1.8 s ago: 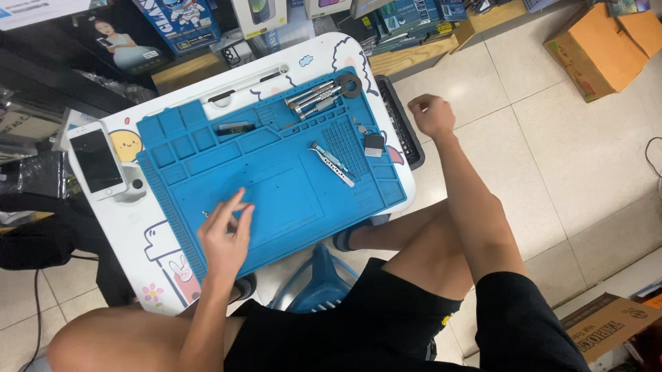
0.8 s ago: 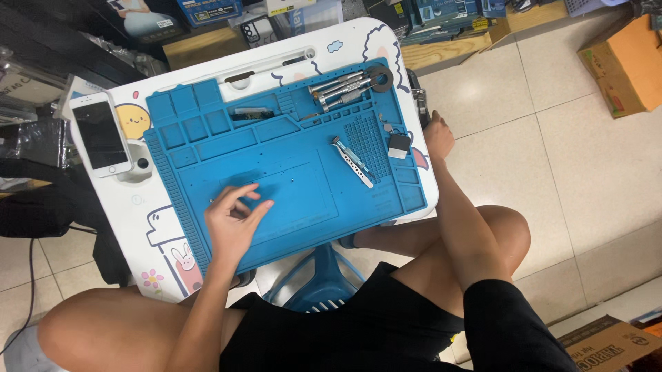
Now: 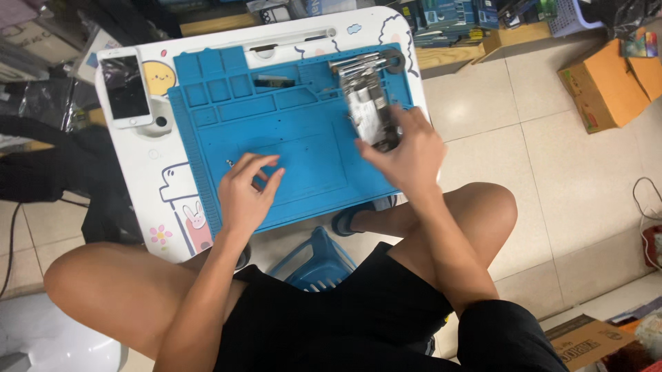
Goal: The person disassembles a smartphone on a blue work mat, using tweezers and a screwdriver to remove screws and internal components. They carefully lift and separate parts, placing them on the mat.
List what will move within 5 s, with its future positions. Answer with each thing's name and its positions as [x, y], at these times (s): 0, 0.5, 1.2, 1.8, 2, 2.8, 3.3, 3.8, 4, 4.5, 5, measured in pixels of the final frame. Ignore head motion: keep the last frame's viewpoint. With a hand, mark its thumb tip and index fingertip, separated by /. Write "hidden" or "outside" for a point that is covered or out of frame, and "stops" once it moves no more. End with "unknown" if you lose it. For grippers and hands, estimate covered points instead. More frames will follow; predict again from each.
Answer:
opened smartphone chassis: [370, 112] [333, 148] [334, 145] [334, 150] stops
small SIM card tray: hidden hidden hidden hidden hidden hidden [347, 143] [346, 138] [346, 139] [352, 130] [358, 86]
left hand: [278, 168]/[279, 158] [304, 136]/[312, 133] [326, 159]/[324, 155] [321, 158]/[322, 162] [324, 155]/[324, 155] [329, 156]/[324, 156] [341, 136]/[345, 134] [343, 142]/[348, 133] [343, 141]/[347, 132] [341, 138]/[348, 116] [330, 149]/[327, 141]
right hand: [355, 141]/[392, 113] [324, 175]/[351, 144] [340, 149]/[341, 153] [345, 151]/[348, 154] [341, 159]/[342, 156] [366, 127]/[368, 126] [349, 144]/[347, 137] [346, 144]/[349, 138] [349, 143]/[351, 138] [356, 128]/[359, 125] [364, 83]/[360, 81]

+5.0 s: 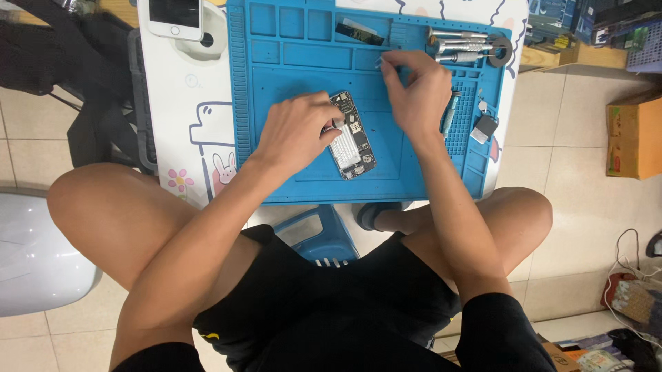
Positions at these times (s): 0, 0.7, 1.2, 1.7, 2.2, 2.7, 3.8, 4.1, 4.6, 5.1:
opened smartphone chassis: [349, 135] [352, 134] [348, 132] [347, 133] [345, 131] [340, 125] stops
curved silver tweezers: [440, 130] [440, 130] [440, 130] [440, 130] [440, 130] [429, 133] [438, 120] [412, 145] [395, 156] [391, 157]
tiny beige phone component: hidden hidden hidden [387, 65] [370, 65] stops
left hand: [340, 132]/[338, 123] [349, 117]/[345, 120] [347, 163]/[342, 156] [346, 162]/[342, 160] [333, 149]/[341, 151] [326, 132]/[330, 137] [346, 177]/[363, 118] [343, 175]/[361, 120] [337, 178]/[360, 116] [335, 177]/[361, 111]
right hand: [388, 61]/[383, 58] [350, 121]/[354, 112] [360, 128]/[360, 128] [390, 65]/[390, 63] [444, 79]/[450, 94] [429, 136]/[435, 136] [429, 116]/[414, 115] [389, 146]/[389, 146] [373, 158]/[375, 155] [372, 157]/[374, 156]

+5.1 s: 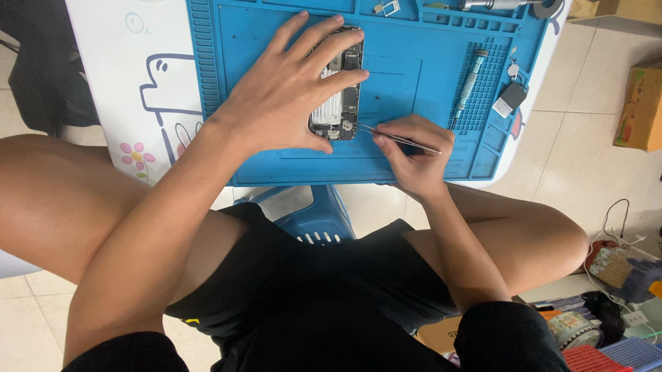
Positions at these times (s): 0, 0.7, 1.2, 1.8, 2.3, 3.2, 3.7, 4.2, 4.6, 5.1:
curved silver tweezers: [400, 139] [394, 145] [380, 163] [393, 158] [373, 167] [371, 162] [372, 162] [377, 163] stops
left hand: [328, 154]/[365, 72] [330, 153]/[364, 69] [329, 152]/[364, 69] [329, 151]/[364, 69] [329, 153]/[366, 68] [327, 151]/[364, 69] [327, 149]/[371, 48] [323, 91]/[308, 25] [323, 89]/[316, 36] [332, 72]/[319, 35]
right hand: [375, 133]/[377, 131] [380, 132]/[379, 131] [367, 147]/[370, 144] [388, 131]/[389, 133] [366, 145]/[369, 144] [369, 136]/[370, 141] [368, 138]/[373, 140] [369, 139]/[372, 143] [365, 144]/[370, 142] [372, 141]/[373, 145]

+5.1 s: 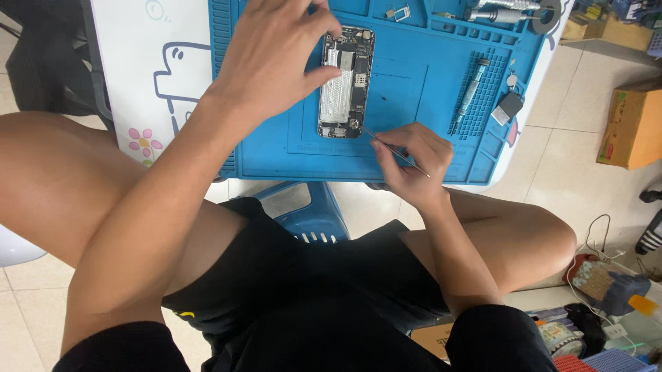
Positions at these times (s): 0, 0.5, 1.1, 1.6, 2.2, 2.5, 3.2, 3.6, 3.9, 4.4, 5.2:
opened smartphone chassis: [345, 83] [347, 82] [347, 108] stops
curved silver tweezers: [397, 153] [396, 157] [439, 97] [398, 86] [382, 101] [376, 106] [375, 110] [375, 108] [377, 105] [382, 97] [382, 99]
left hand: [341, 71]/[331, 34] [308, 22]/[319, 44] [349, 88]/[338, 61] [339, 105]/[339, 59] [341, 105]/[333, 64] [341, 104]/[333, 65] [342, 103]/[334, 65] [342, 106]/[335, 65] [342, 104]/[335, 64] [342, 105]/[337, 65] [340, 94]/[337, 58]
right hand: [378, 138]/[378, 143] [373, 142]/[377, 144] [424, 95]/[425, 83] [380, 78]/[381, 74] [367, 89]/[374, 87] [361, 94]/[369, 95] [359, 95]/[365, 98] [360, 95]/[366, 96] [362, 94]/[369, 96] [367, 88]/[369, 86] [366, 88]/[370, 89]

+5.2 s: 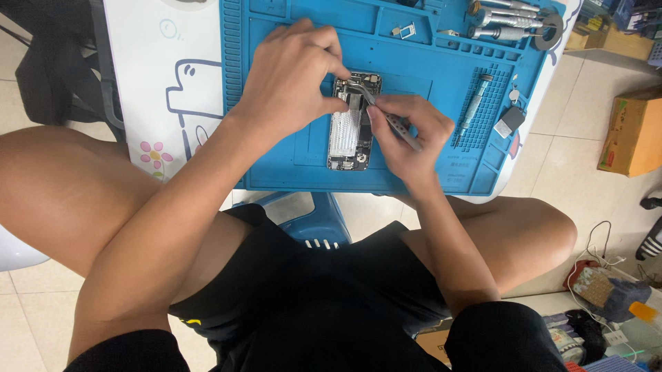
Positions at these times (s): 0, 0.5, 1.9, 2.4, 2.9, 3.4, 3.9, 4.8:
curved silver tweezers: [388, 117] [376, 122] [373, 122] [376, 121] [375, 124] [371, 125] [367, 127] [420, 135]
right hand: [373, 106]/[377, 106] [360, 113]/[365, 112] [360, 116]/[365, 113] [362, 113]/[367, 111] [356, 116]/[363, 113] [354, 118]/[360, 114] [352, 119]/[358, 116] [409, 121]/[410, 116]

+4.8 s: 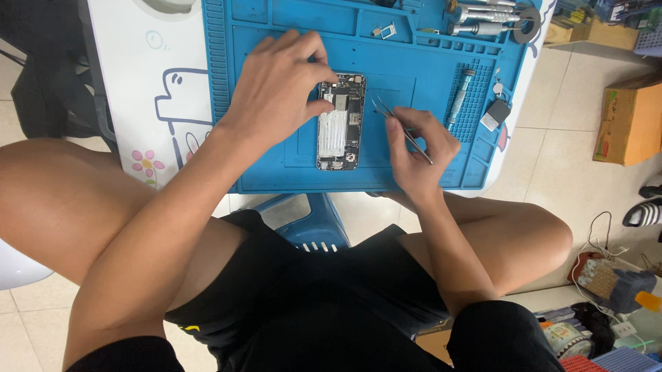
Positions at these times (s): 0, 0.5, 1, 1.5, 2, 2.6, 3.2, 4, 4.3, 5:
curved silver tweezers: [404, 132] [413, 131] [410, 130] [439, 120] [448, 121] [399, 135] [397, 134] [443, 118] [426, 102] [427, 93]
left hand: [330, 111]/[330, 78] [331, 111]/[336, 77] [329, 110]/[338, 83] [337, 122]/[371, 117] [344, 120]/[338, 106] [338, 109]/[334, 109] [336, 112]/[340, 107] [332, 119]/[341, 107] [339, 116]/[339, 108] [343, 126]/[362, 118]
right hand: [393, 118]/[394, 113] [408, 115]/[394, 123] [389, 124]/[395, 116] [420, 113]/[420, 107] [430, 112]/[426, 107] [384, 126]/[381, 122] [380, 126]/[376, 124] [428, 106]/[430, 97] [443, 103]/[419, 87] [422, 103]/[427, 97]

